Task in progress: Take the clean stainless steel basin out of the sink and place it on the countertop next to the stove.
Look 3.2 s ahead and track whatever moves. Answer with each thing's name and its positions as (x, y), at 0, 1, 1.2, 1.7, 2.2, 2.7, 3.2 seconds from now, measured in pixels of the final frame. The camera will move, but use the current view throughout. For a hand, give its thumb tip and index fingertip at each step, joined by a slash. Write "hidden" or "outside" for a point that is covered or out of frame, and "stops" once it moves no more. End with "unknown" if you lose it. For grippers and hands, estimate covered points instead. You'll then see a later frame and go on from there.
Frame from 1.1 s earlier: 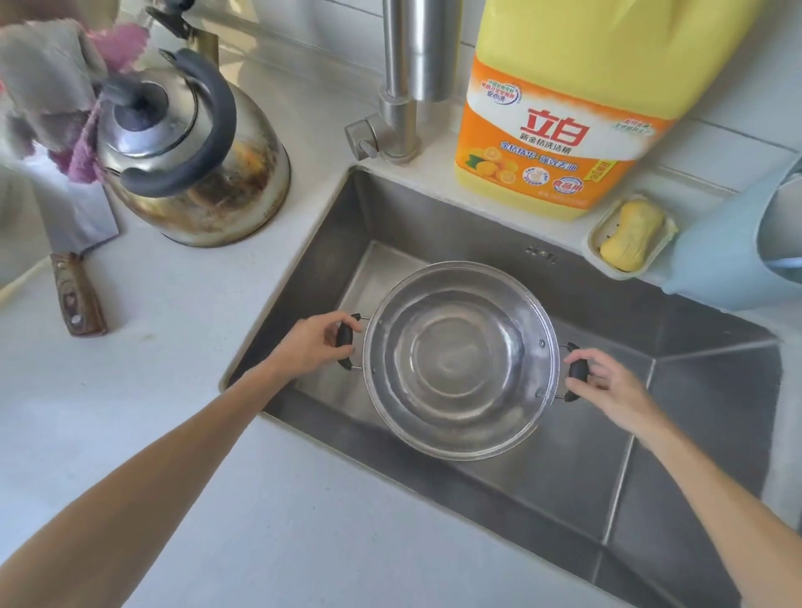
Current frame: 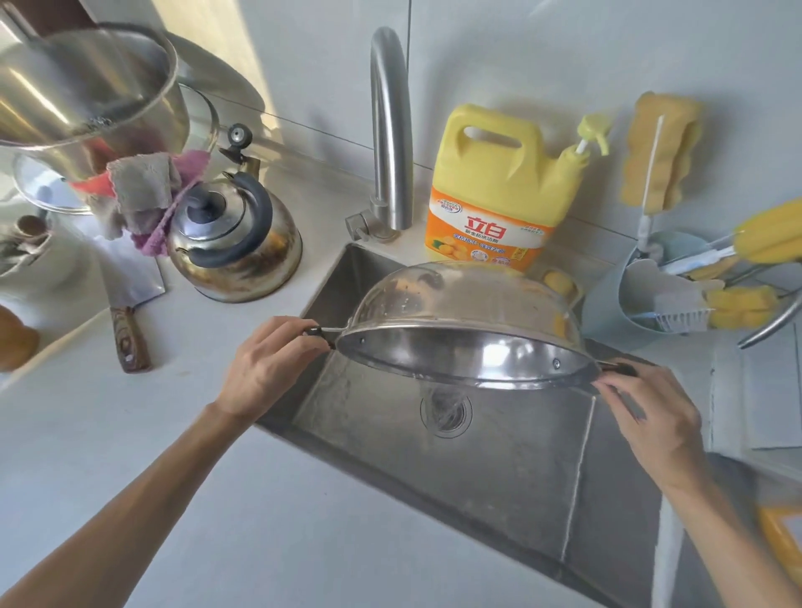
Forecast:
stainless steel basin with black handles: (464, 328) outside outside hidden hidden hidden hidden
left hand: (317, 342)/(319, 337) (631, 583)/(670, 544) outside unknown
right hand: (605, 377)/(609, 373) outside unknown

